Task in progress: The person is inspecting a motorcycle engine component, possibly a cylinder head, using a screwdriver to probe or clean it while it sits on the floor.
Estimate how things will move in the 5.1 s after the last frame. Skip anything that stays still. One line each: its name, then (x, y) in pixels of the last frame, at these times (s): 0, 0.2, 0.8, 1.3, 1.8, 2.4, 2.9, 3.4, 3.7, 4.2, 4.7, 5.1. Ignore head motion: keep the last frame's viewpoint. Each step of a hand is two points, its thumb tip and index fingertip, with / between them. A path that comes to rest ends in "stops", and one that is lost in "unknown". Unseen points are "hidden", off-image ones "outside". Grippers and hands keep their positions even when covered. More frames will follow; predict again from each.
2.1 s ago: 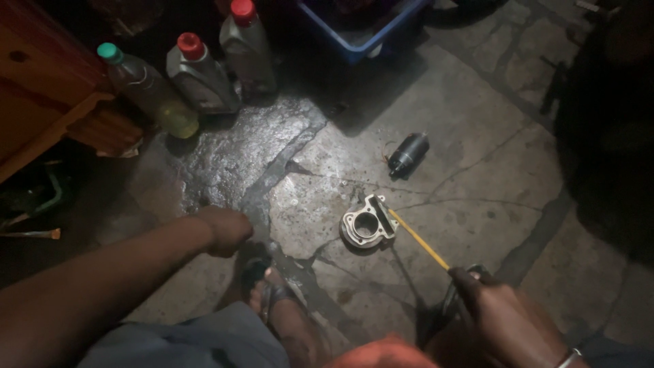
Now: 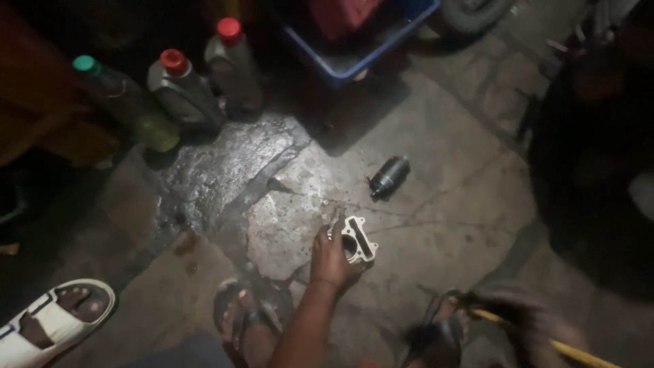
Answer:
screwdriver with yellow shaft and green handle: hidden (555, 340) (467, 290) (453, 245) (383, 227) (395, 230) (501, 274) (453, 299) (437, 326) (424, 335) (419, 334) (420, 340)
silver engine cylinder block: (355, 242) (355, 237) (362, 260) (362, 260) (362, 260) (362, 260) (362, 260) (355, 249) stops
left hand: (370, 260)/(341, 215) (367, 257)/(342, 216) (537, 228)/(523, 158) (427, 143)/(432, 131) (293, 121)/(319, 113) (323, 134)/(341, 132) (465, 227)/(462, 175) (362, 271)/(342, 225) stops

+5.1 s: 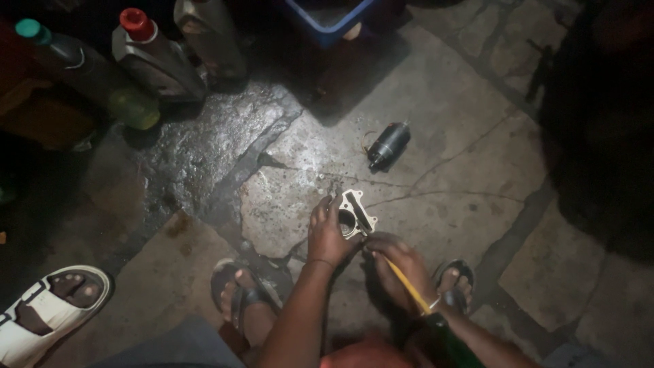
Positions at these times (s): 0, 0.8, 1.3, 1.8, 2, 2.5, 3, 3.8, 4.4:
screwdriver with yellow shaft and green handle: (420, 305) (422, 300) (425, 296) (448, 283) (430, 290) (418, 310) (408, 292) (412, 299) (421, 313)

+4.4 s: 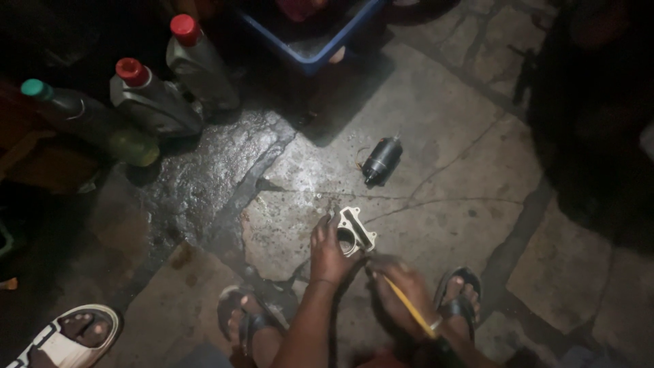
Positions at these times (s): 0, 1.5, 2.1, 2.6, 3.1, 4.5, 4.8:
screwdriver with yellow shaft and green handle: (423, 325) (404, 300) (400, 296) (403, 298) (410, 300) (407, 297) (402, 287)
left hand: (363, 252)/(337, 212) (359, 246)/(334, 208) (360, 242)/(335, 208) stops
right hand: (377, 272)/(371, 262) (361, 252)/(355, 244) (359, 248)/(354, 240) (358, 249)/(353, 242) (361, 248)/(356, 242) (362, 251)/(355, 243) (358, 246)/(352, 238)

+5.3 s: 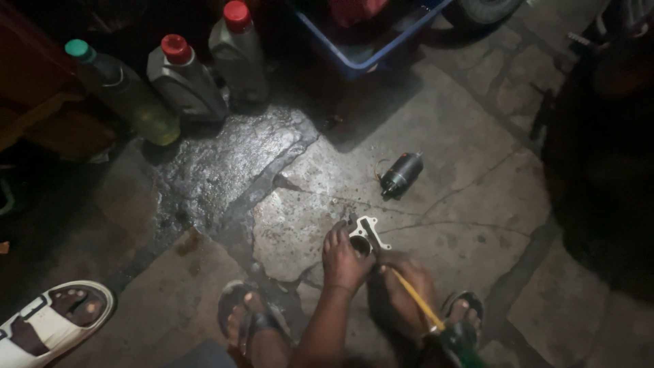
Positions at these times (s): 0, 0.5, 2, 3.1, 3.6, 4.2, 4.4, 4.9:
screwdriver with yellow shaft and green handle: (433, 317) (429, 314) (426, 317) (440, 302) (466, 302) (455, 308) (461, 309) (456, 302)
right hand: (388, 265)/(380, 255) (384, 265)/(378, 257) (387, 264)/(380, 256) (391, 261)/(383, 253) (402, 264)/(395, 259) stops

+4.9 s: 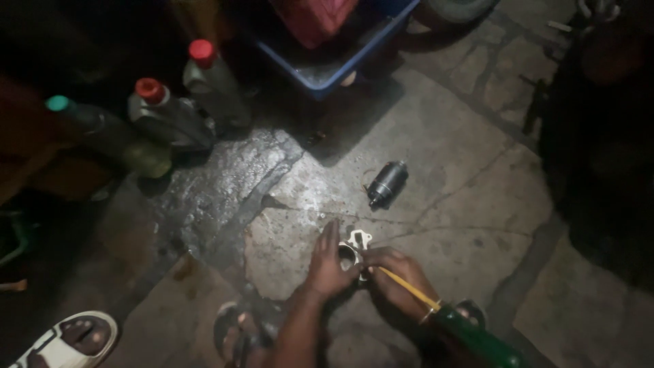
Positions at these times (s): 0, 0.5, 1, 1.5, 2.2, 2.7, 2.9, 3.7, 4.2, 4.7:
screwdriver with yellow shaft and green handle: (428, 302) (445, 299) (437, 302) (422, 344) (401, 344) (401, 336) (398, 339) (402, 344) (400, 337) (408, 332)
silver engine cylinder block: (352, 255) (337, 252) stops
left hand: (358, 262)/(329, 218) (354, 266)/(310, 215) (347, 268)/(325, 225) stops
right hand: (373, 272)/(364, 265) (381, 267)/(371, 258) (374, 271)/(366, 264) (370, 289)/(364, 279) (361, 287)/(357, 275) (364, 282)/(359, 270) stops

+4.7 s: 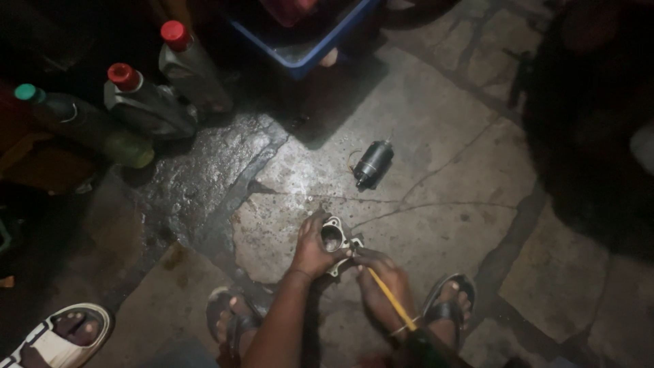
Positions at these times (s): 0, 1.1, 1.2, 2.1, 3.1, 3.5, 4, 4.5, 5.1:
screwdriver with yellow shaft and green handle: (406, 318) (411, 321) (408, 314) (403, 317) (392, 321) (390, 318) (384, 323) (387, 321) (425, 305)
left hand: (348, 254)/(326, 215) (345, 254)/(325, 214) (346, 254)/(325, 214) (354, 258)/(314, 217) (354, 262)/(313, 220) (351, 254)/(313, 221) (348, 255)/(313, 222) (356, 257)/(313, 221) (347, 264)/(322, 211)

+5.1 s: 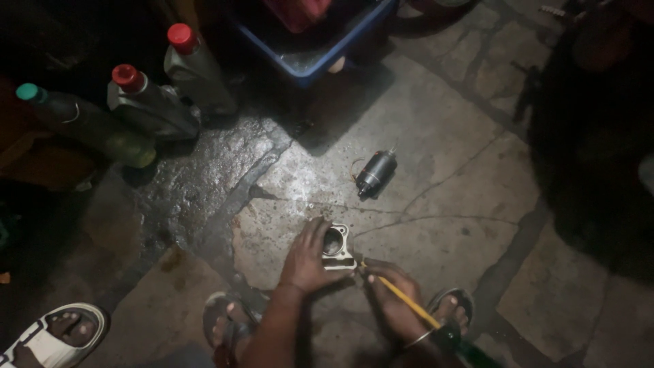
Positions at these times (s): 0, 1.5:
screwdriver with yellow shaft and green handle: (429, 319) (443, 286)
left hand: (351, 273)/(326, 219) (364, 252)/(310, 227)
right hand: (372, 276)/(368, 268) (409, 259)/(408, 249)

